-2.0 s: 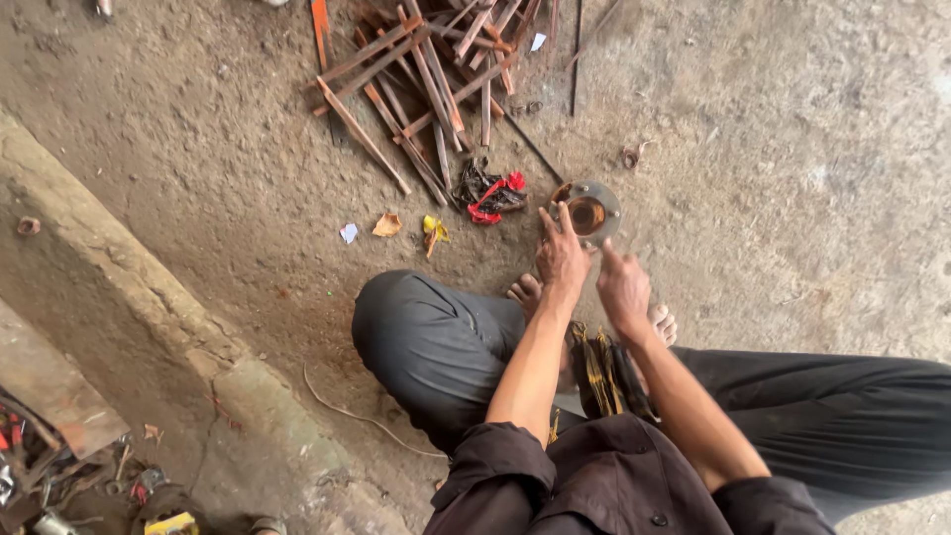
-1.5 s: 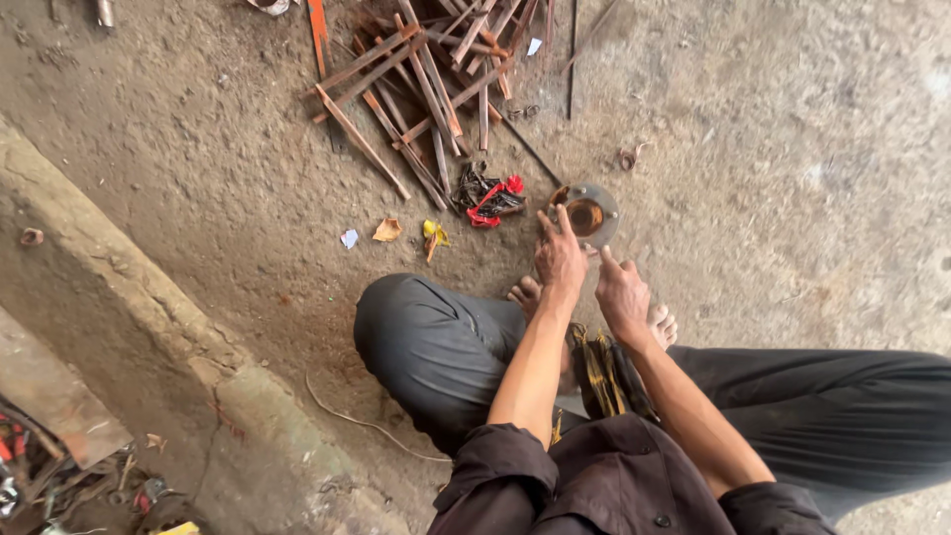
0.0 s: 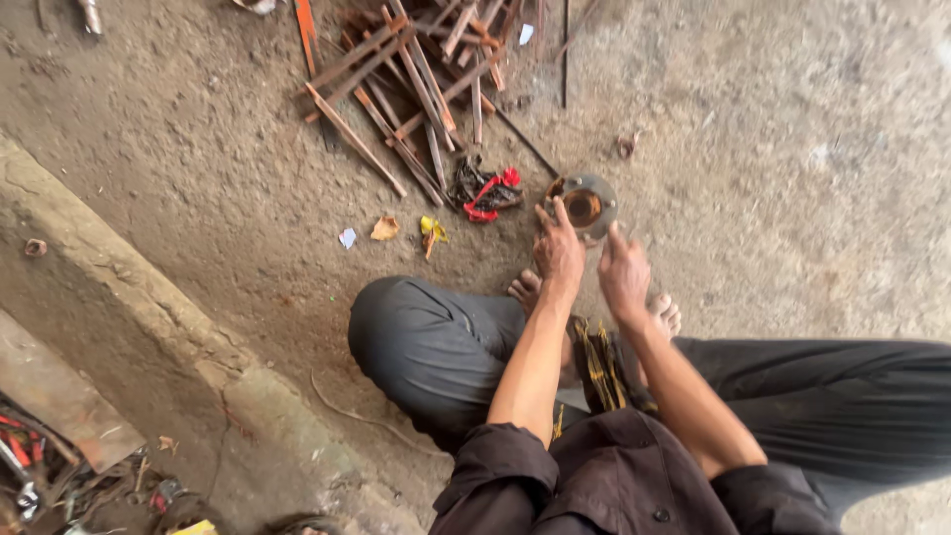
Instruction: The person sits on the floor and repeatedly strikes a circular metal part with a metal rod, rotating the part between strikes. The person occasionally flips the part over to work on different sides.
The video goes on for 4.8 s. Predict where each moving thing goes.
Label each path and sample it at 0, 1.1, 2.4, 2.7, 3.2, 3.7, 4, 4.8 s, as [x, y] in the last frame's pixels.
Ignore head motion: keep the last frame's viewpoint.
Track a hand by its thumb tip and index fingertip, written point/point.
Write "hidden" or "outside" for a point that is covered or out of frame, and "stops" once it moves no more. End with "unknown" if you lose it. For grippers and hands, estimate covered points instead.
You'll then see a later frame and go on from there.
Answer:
left hand: [596, 237]/[550, 190] [586, 235]/[552, 187] [588, 238]/[555, 185] [587, 237]/[555, 182] [589, 240]/[556, 183] [587, 242]/[559, 182] [583, 241]/[560, 180] [590, 244]/[562, 171]

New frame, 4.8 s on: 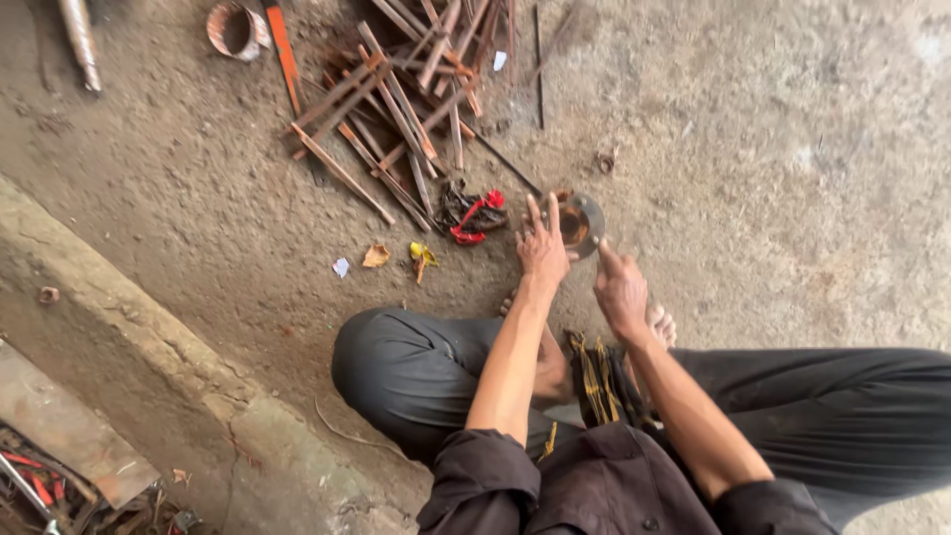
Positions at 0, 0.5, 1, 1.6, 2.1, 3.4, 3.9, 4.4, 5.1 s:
long flat dark metal bar: hidden hidden hidden hidden hidden [703, 243] [675, 231] [696, 221] [690, 224]
left hand: [582, 258]/[548, 188] [584, 265]/[555, 192] [588, 266]/[554, 193] [565, 273]/[578, 199] stops
right hand: [602, 255]/[602, 234] [602, 255]/[607, 234] [601, 269]/[605, 250] [607, 271]/[598, 254] [618, 271]/[601, 254] [626, 249]/[596, 251] [614, 239]/[578, 253] [623, 240]/[592, 255] [622, 242]/[588, 252]

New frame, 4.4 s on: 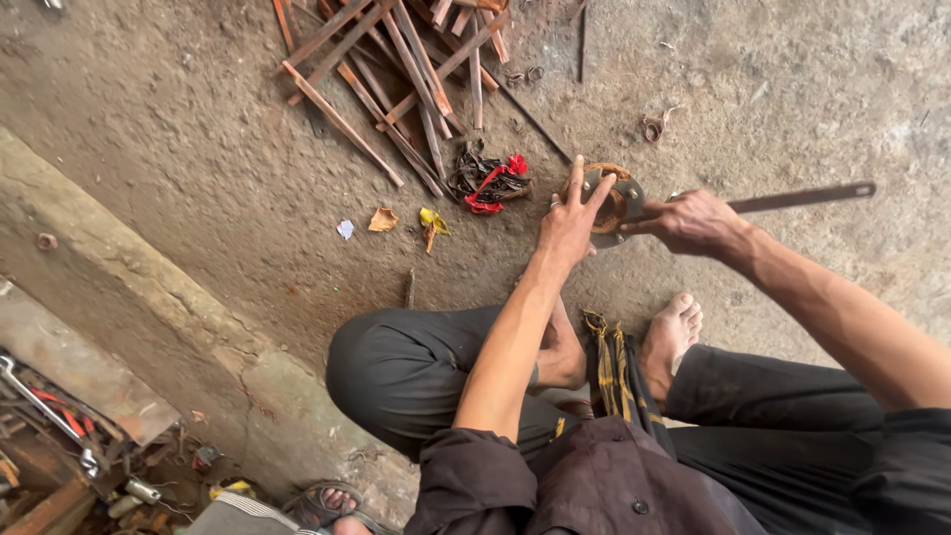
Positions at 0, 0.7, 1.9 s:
right hand: [658, 218]/[621, 231] [657, 220]/[617, 228] [636, 271]/[628, 242]

